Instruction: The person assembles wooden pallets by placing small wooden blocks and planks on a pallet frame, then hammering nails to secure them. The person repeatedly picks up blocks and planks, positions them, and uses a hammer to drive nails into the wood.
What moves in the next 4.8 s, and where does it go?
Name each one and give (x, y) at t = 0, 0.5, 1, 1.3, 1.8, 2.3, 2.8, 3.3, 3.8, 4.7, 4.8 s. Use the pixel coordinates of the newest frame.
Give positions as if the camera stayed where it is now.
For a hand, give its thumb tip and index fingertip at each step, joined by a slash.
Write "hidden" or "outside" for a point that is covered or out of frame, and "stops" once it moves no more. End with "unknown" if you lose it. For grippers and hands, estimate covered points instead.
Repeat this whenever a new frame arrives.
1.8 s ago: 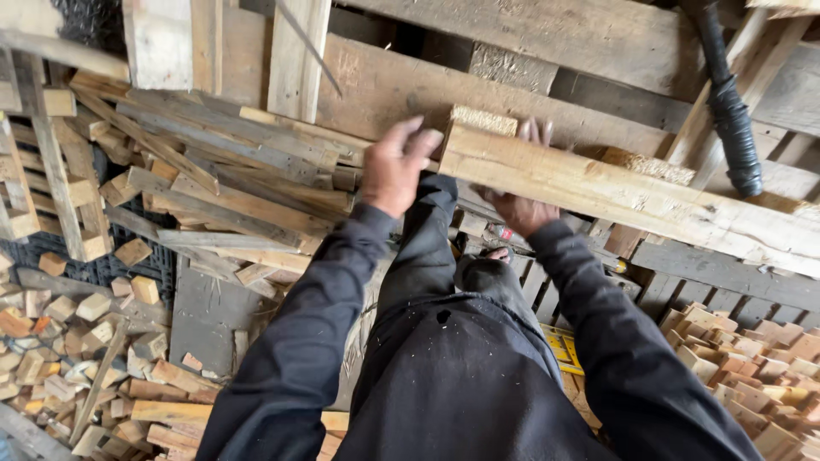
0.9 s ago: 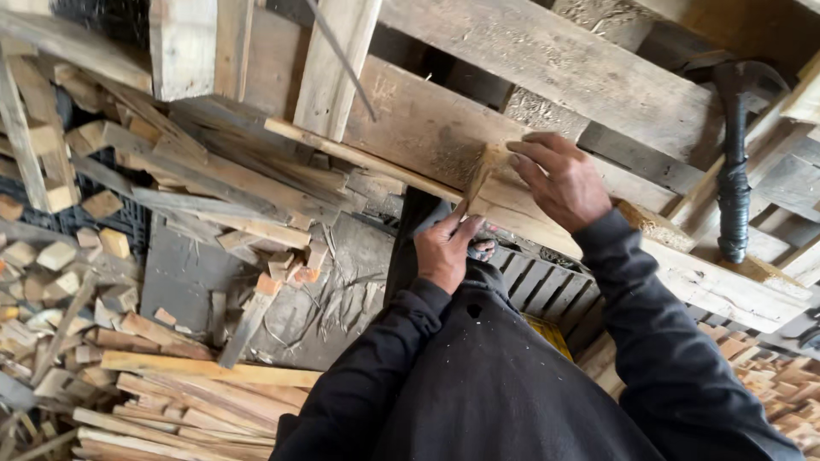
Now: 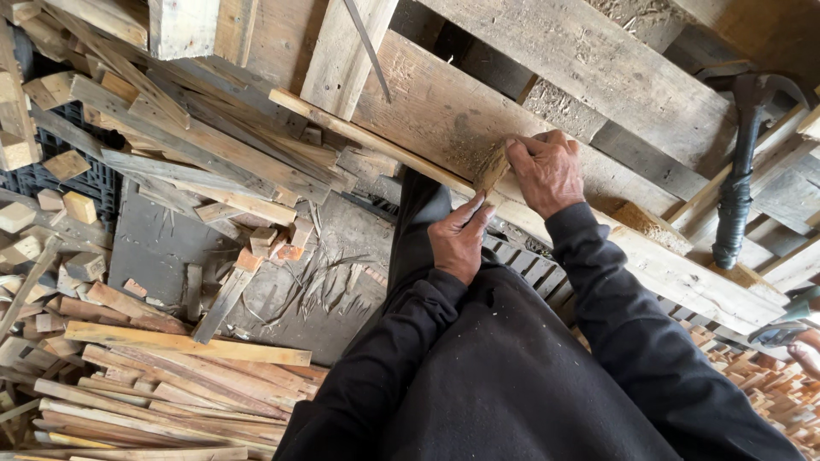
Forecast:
claw hammer with black taped handle: (741, 164) (745, 143) (779, 125) (763, 124) (583, 268) (564, 276) (716, 342) outside outside (578, 250) (583, 266)
handful of dark nails: hidden (421, 192) (455, 234) (460, 253) (502, 173) (507, 188) (511, 166) hidden hidden (466, 215) (473, 219)
left hand: (492, 212)/(484, 194) (413, 168)/(427, 160) (446, 209)/(461, 202) (449, 227)/(459, 229) (527, 171)/(529, 161) (533, 183)/(538, 177) (532, 161)/(538, 147) (501, 94)/(493, 91) (500, 95)/(494, 95) (472, 181)/(471, 184) (479, 188)/(481, 191)
right hand: (510, 147)/(510, 148) (697, 197)/(735, 173) (773, 184)/(803, 187) (750, 192)/(793, 175) (548, 324)/(551, 311) (535, 317)/(555, 312) (629, 386)/(615, 360) (676, 376)/(657, 338) outside/(772, 388) (553, 293)/(549, 295) (552, 302)/(547, 297)

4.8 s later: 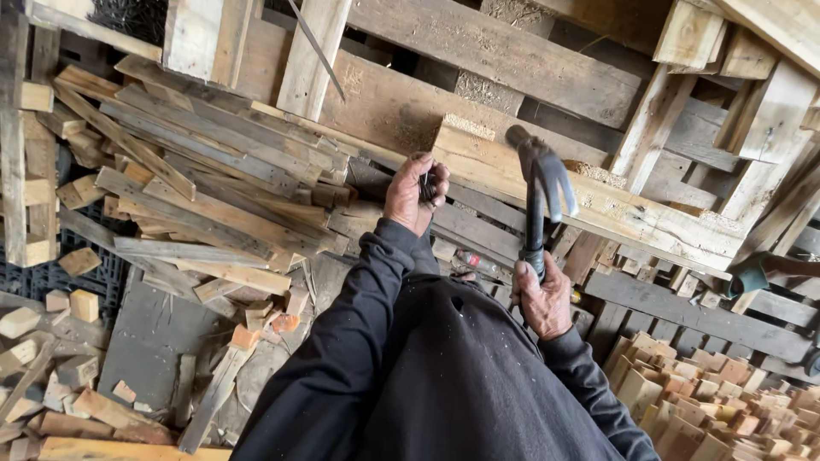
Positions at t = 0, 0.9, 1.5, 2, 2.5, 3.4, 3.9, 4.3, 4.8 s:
wooden plank with blocks attached: (589, 202) (589, 202) (589, 202) (589, 202) (589, 202) (589, 202) (589, 202) (605, 223) (566, 276)
claw hammer with black taped handle: (536, 218) (511, 213) (513, 172) (534, 205) (503, 204) (484, 106) outside outside outside
handful of dark nails: (427, 187) (427, 156) hidden hidden hidden hidden (401, 70) (465, 164) hidden
left hand: (425, 155)/(428, 161) (455, 164)/(458, 153) (431, 106)/(425, 108) (418, 103)/(402, 95) (408, 110)/(394, 104) (409, 129)/(408, 124) (395, 45)/(410, 50) (484, 138)/(489, 153) (461, 231)/(457, 258)
right hand: (519, 260)/(518, 265) (513, 270)/(518, 277) (530, 252)/(530, 246) (547, 239)/(545, 225) (530, 233)/(542, 226) (502, 199)/(508, 214) (549, 95)/(571, 70) (560, 209)/(592, 199) (516, 252)/(541, 274)

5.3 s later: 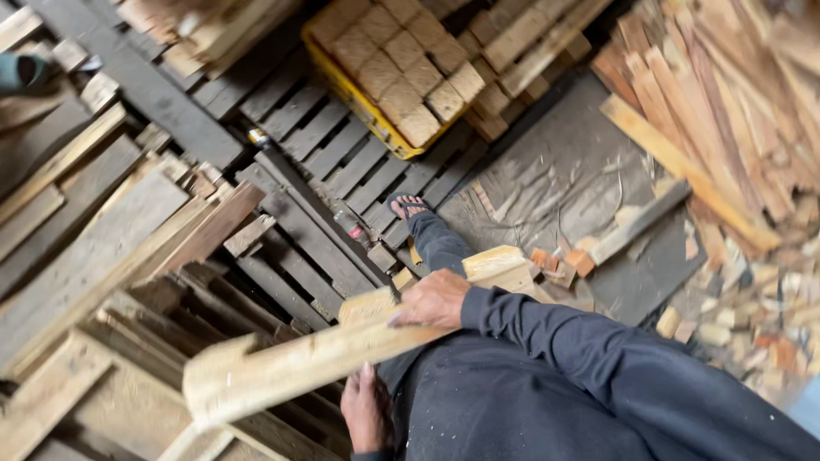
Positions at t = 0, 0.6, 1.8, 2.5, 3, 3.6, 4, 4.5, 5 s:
wooden plank with blocks attached: (365, 339) (563, 173) hidden hidden hidden hidden hidden hidden hidden
left hand: (365, 364)/(375, 373) (428, 231)/(435, 236) outside outside outside outside outside outside unknown
right hand: (389, 329)/(413, 307) (560, 179)/(571, 180) outside outside outside outside outside outside outside

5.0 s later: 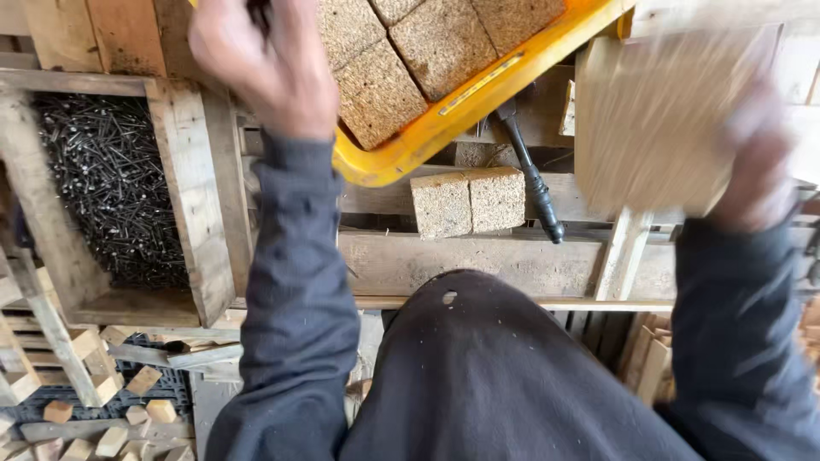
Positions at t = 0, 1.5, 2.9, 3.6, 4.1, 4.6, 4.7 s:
chipboard block with printed stamp: (666, 122) (580, 257) (555, 281) (556, 269) (551, 289) (608, 326) (607, 329)
right hand: (728, 131)/(704, 55) (562, 270)/(615, 238) (566, 323)/(577, 294) (577, 306)/(565, 289) (544, 317)/(542, 306) (582, 340)/(589, 335) (580, 341)/(589, 338)

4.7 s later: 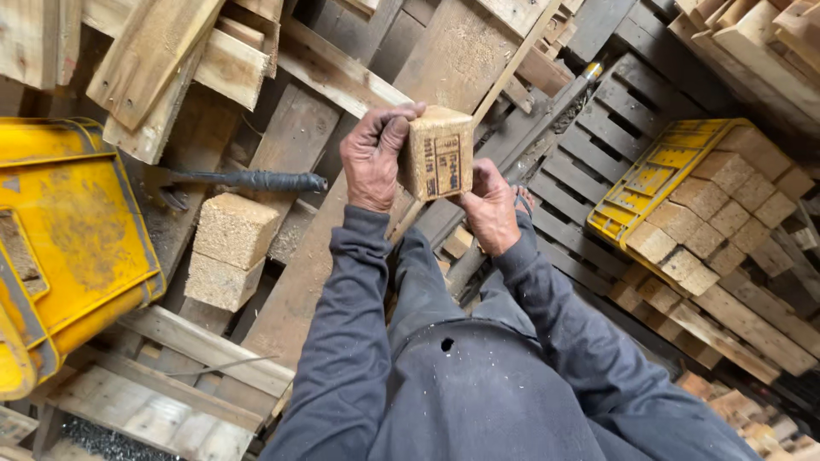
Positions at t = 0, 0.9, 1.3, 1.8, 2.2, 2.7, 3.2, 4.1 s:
chipboard block: (236, 229) (236, 229) (236, 229) (236, 229) (236, 229) (236, 229) (217, 227) (374, 233)
chipboard block with printed stamp: (437, 154) (426, 184) (479, 71) (460, 74) (482, 55) (466, 41) stops
left hand: (404, 121)/(410, 114) (416, 142)/(391, 172) (483, 78)/(473, 41) (449, 62)/(422, 55) (459, 51)/(440, 46) (448, 66)/(415, 55) (237, 267)/(167, 262) (349, 246)/(367, 230)
right hand: (452, 185)/(457, 171) (426, 212)/(430, 185) (439, 171)/(449, 173) (460, 128)/(508, 50) (475, 119)/(524, 41) (477, 121)/(504, 74) (272, 223)/(196, 209) (400, 240)/(391, 183)

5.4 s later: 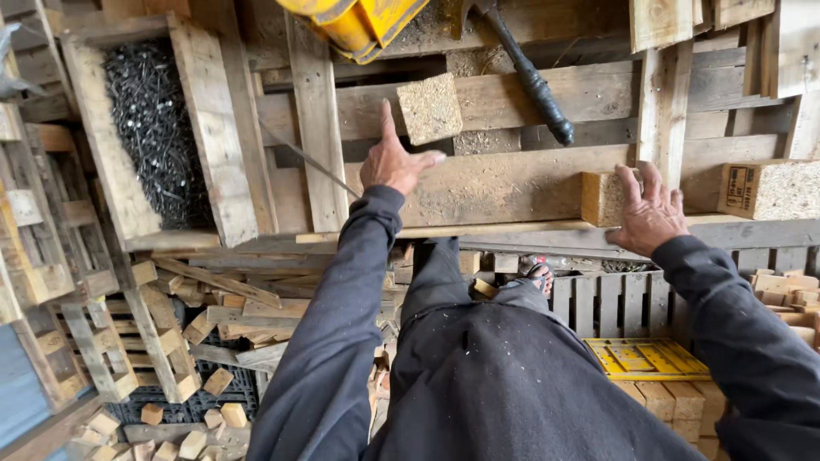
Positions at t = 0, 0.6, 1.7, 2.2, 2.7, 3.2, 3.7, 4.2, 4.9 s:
chipboard block: (429, 109) (464, 120) (497, 179) (531, 215) (489, 217) (472, 216) stops
chipboard block: (607, 199) (621, 208) stops
long pale wooden plank: outside outside outside outside outside outside outside outside (698, 255)
left hand: (440, 153)/(375, 108) (436, 157)/(483, 99) (461, 228)/(449, 152) (480, 231)/(540, 182) (477, 198)/(467, 181) (426, 184)/(424, 185) (588, 251)/(595, 256) (705, 30)/outside (605, 283)/(590, 237)
right hand: (612, 238)/(620, 164) (449, 187)/(477, 145) (498, 215)/(515, 175) (455, 264)/(460, 247) (490, 233)/(498, 224) (526, 265)/(529, 256) (597, 267)/(585, 255) (711, 198)/(701, 188) outside

